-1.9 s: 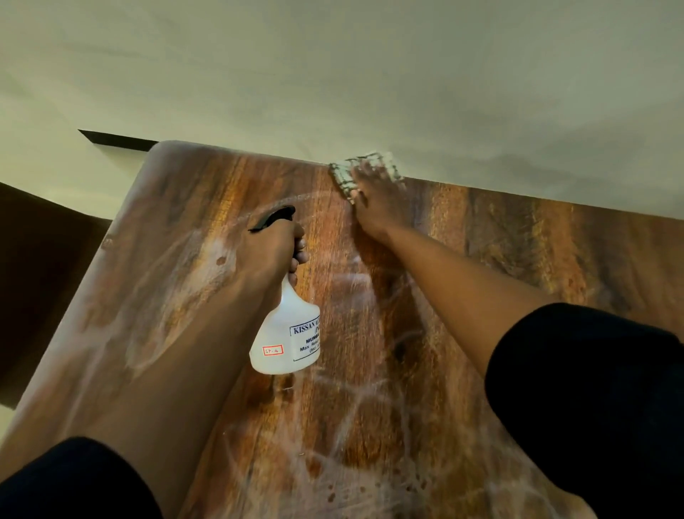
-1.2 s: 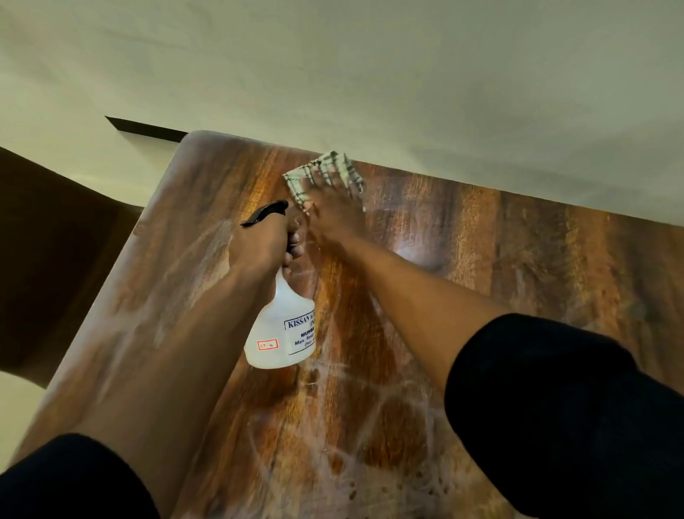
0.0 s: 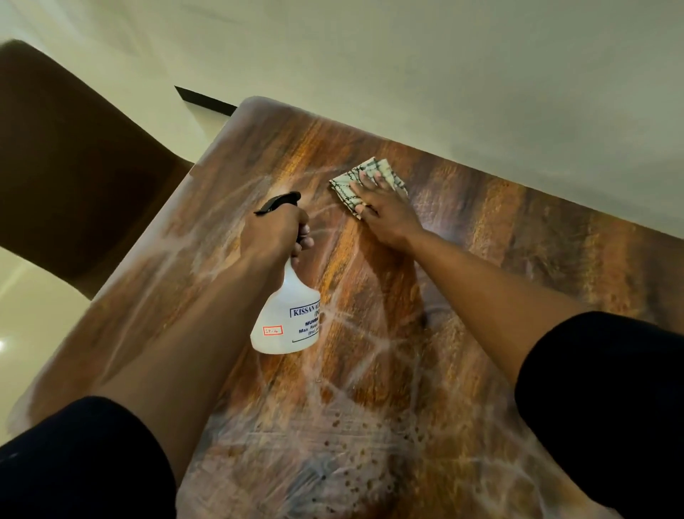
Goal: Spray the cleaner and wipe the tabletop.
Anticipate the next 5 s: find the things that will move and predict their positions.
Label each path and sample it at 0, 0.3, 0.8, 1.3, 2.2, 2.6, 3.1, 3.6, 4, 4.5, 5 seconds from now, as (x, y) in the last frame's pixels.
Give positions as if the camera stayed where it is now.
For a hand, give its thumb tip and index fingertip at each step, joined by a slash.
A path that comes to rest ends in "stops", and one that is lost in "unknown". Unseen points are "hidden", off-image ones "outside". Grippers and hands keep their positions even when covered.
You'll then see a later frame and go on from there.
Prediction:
white spray bottle with black trigger: (287, 299) (285, 277) (251, 243) (242, 238) (226, 234) (209, 227) (188, 234) (180, 239) (180, 239) (176, 244) (182, 253)
folded checked cloth: (368, 186) (406, 163) (310, 159) (359, 139) (329, 131) (298, 123) (226, 128) (280, 102) (217, 120) (251, 107) (302, 115)
left hand: (303, 221)/(307, 202) (294, 202)/(293, 198) (263, 171)/(265, 172) (257, 164)/(256, 166) (238, 167)/(239, 149) (223, 162)/(221, 153) (199, 165)/(200, 156) (191, 173)/(191, 167) (191, 173)/(192, 172) (189, 178)/(188, 181) (193, 183)/(190, 164)
right hand: (359, 204)/(353, 179) (392, 173)/(397, 150) (306, 180)/(295, 157) (344, 148)/(351, 124) (317, 142)/(317, 118) (291, 137)/(287, 115) (216, 142)/(207, 126) (273, 108)/(273, 89) (208, 132)/(196, 118) (242, 121)/(238, 98) (296, 131)/(295, 101)

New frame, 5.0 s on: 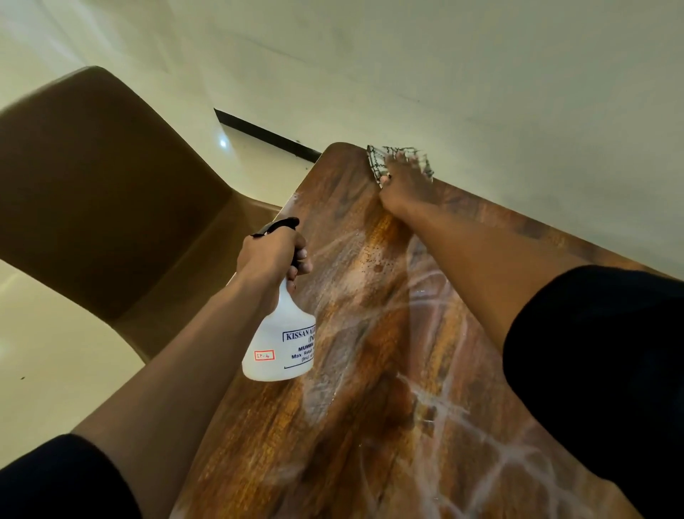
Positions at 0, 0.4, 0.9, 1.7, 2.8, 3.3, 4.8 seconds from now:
white spray bottle with black trigger: (281, 324) (250, 361) (250, 440) outside outside outside outside
folded checked cloth: (399, 167) (296, 203) (374, 208) (326, 229) (332, 266) (182, 373) (155, 414)
left hand: (298, 244)/(299, 223) (267, 277)/(275, 280) (259, 337)/(265, 330) (230, 402)/(242, 408) (192, 451)/(193, 463) (144, 492)/(142, 498) outside
right hand: (392, 183)/(392, 150) (285, 223)/(274, 197) (366, 223)/(362, 195) (318, 249)/(311, 217) (324, 289)/(315, 259) (194, 401)/(162, 374) (153, 449)/(135, 406)

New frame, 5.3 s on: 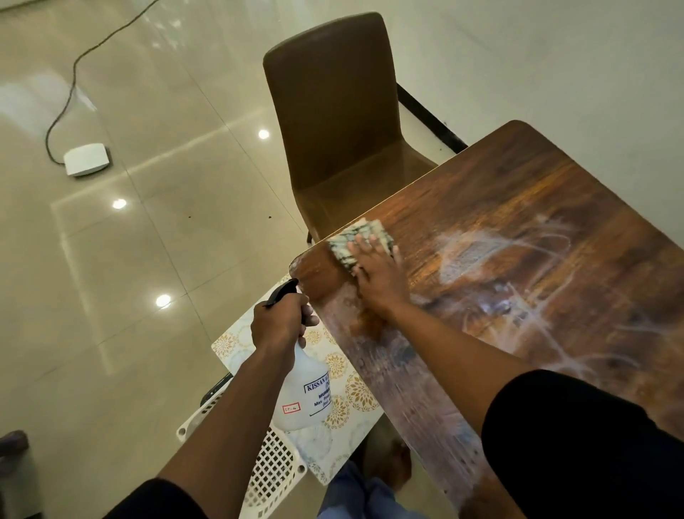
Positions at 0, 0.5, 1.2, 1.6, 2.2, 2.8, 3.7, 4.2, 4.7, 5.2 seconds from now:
white spray bottle with black trigger: (301, 377) (281, 401) (277, 409) (290, 404) (293, 410) (295, 421) (309, 437) (302, 464) (320, 460) (308, 457)
folded checked cloth: (360, 244) (315, 268) (320, 245) (322, 260) (317, 272) (372, 233) (386, 294) (331, 300) (379, 355) (339, 312)
left hand: (304, 303)/(308, 303) (283, 325)/(285, 320) (277, 332)/(283, 337) (293, 327)/(298, 327) (300, 332)/(305, 334) (303, 338)/(305, 333) (324, 357)/(327, 355) (314, 378)/(316, 377) (335, 378)/(342, 387) (325, 376)/(330, 390)
right hand: (358, 265)/(351, 238) (314, 293)/(297, 267) (318, 267)/(307, 237) (331, 280)/(311, 256) (326, 297)/(302, 273) (369, 261)/(355, 225) (386, 319)/(373, 288) (327, 329)/(315, 300) (371, 392)/(368, 360) (334, 346)/(327, 315)

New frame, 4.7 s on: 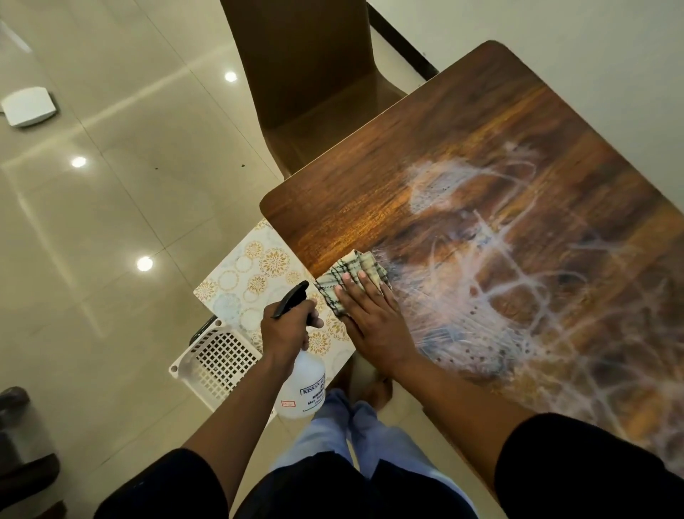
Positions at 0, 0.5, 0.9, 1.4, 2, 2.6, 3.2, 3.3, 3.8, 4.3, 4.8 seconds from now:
white spray bottle with black trigger: (299, 372) (289, 371) (305, 382) (319, 455) (341, 487) (307, 453) (327, 439) (321, 435) (288, 403) (297, 378) (351, 411)
folded checked cloth: (352, 281) (311, 244) (367, 305) (390, 323) (487, 395) (381, 332) (490, 444) (480, 433) (370, 301) (434, 281) (529, 380)
left hand: (310, 304)/(317, 311) (301, 303)/(306, 314) (328, 320)/(331, 337) (353, 385)/(351, 394) (380, 431)/(383, 445) (346, 382)/(356, 385) (380, 393)/(374, 405) (373, 389)/(368, 404) (332, 340)/(342, 351) (342, 325)/(339, 340) (409, 368)/(401, 380)
right hand: (345, 315)/(341, 287) (308, 276)/(300, 248) (360, 342)/(357, 311) (387, 358)/(379, 325) (467, 418)/(478, 384) (370, 366)/(365, 327) (462, 460)/(476, 430) (448, 447)/(461, 417) (360, 329)/(354, 295) (419, 303)/(426, 273) (510, 397)/(524, 370)

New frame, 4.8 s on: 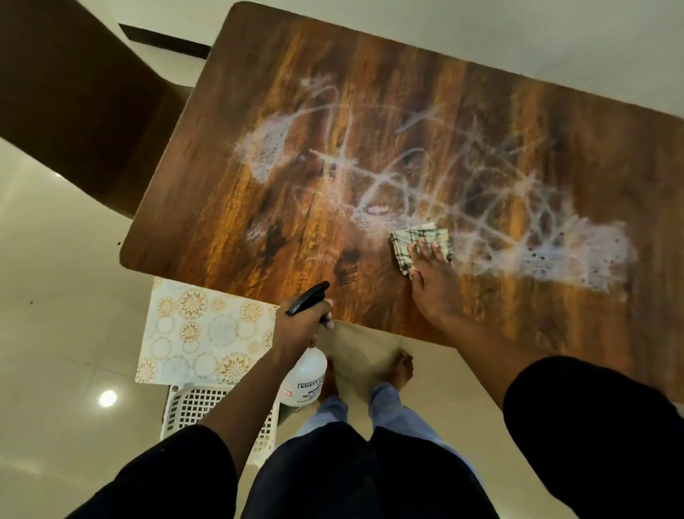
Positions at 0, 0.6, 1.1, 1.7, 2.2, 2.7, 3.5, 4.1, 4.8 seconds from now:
white spray bottle with black trigger: (303, 366) (306, 388) (283, 382) (257, 378) (264, 374) (328, 359) (407, 356) (458, 350) (506, 325)
folded checked cloth: (421, 247) (314, 269) (332, 222) (299, 197) (254, 262) (381, 286) (452, 296) (606, 306) (641, 310)
left hand: (327, 301)/(328, 316) (313, 320)/(320, 326) (285, 315)/(292, 325) (259, 311)/(266, 323) (270, 308)/(276, 319) (350, 297)/(353, 311) (436, 306)/(441, 314) (494, 305)/(489, 315) (550, 289)/(545, 298)
right hand: (416, 269)/(414, 243) (325, 295)/(302, 275) (325, 248)/(320, 222) (297, 221)/(289, 197) (272, 283)/(244, 271) (391, 315)/(373, 294) (441, 323)/(434, 297) (586, 317)/(595, 297) (620, 320)/(631, 302)

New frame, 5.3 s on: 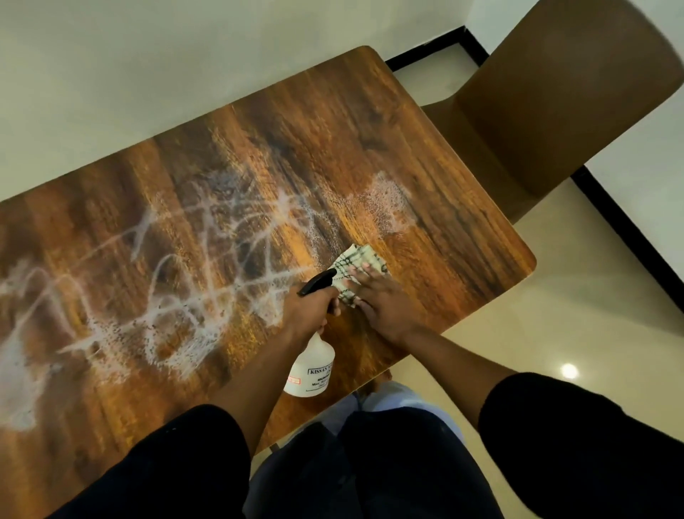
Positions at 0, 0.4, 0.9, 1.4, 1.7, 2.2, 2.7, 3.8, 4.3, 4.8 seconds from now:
white spray bottle with black trigger: (310, 354) (321, 348) (342, 318) (356, 303) (356, 294) (346, 294) (329, 305) (299, 311) (309, 349) (313, 369)
folded checked cloth: (357, 272) (436, 220) (383, 233) (395, 188) (370, 197) (358, 173) (345, 156) (300, 180) (326, 196) (314, 278)
left hand: (333, 292)/(335, 307) (344, 288)/(346, 299) (351, 255)/(356, 268) (356, 243)/(359, 252) (353, 234)/(359, 247) (336, 238)/(346, 242) (315, 250)/(324, 256) (282, 255)/(282, 248) (286, 293)/(296, 291) (288, 308)/(273, 293)
right hand: (359, 300)/(347, 278) (427, 240)/(427, 215) (392, 257)/(378, 237) (394, 212)/(382, 191) (379, 222)/(363, 201) (360, 199)/(345, 176) (350, 179)/(336, 157) (308, 206)/(288, 185) (333, 219)/(320, 199) (328, 306)/(307, 290)

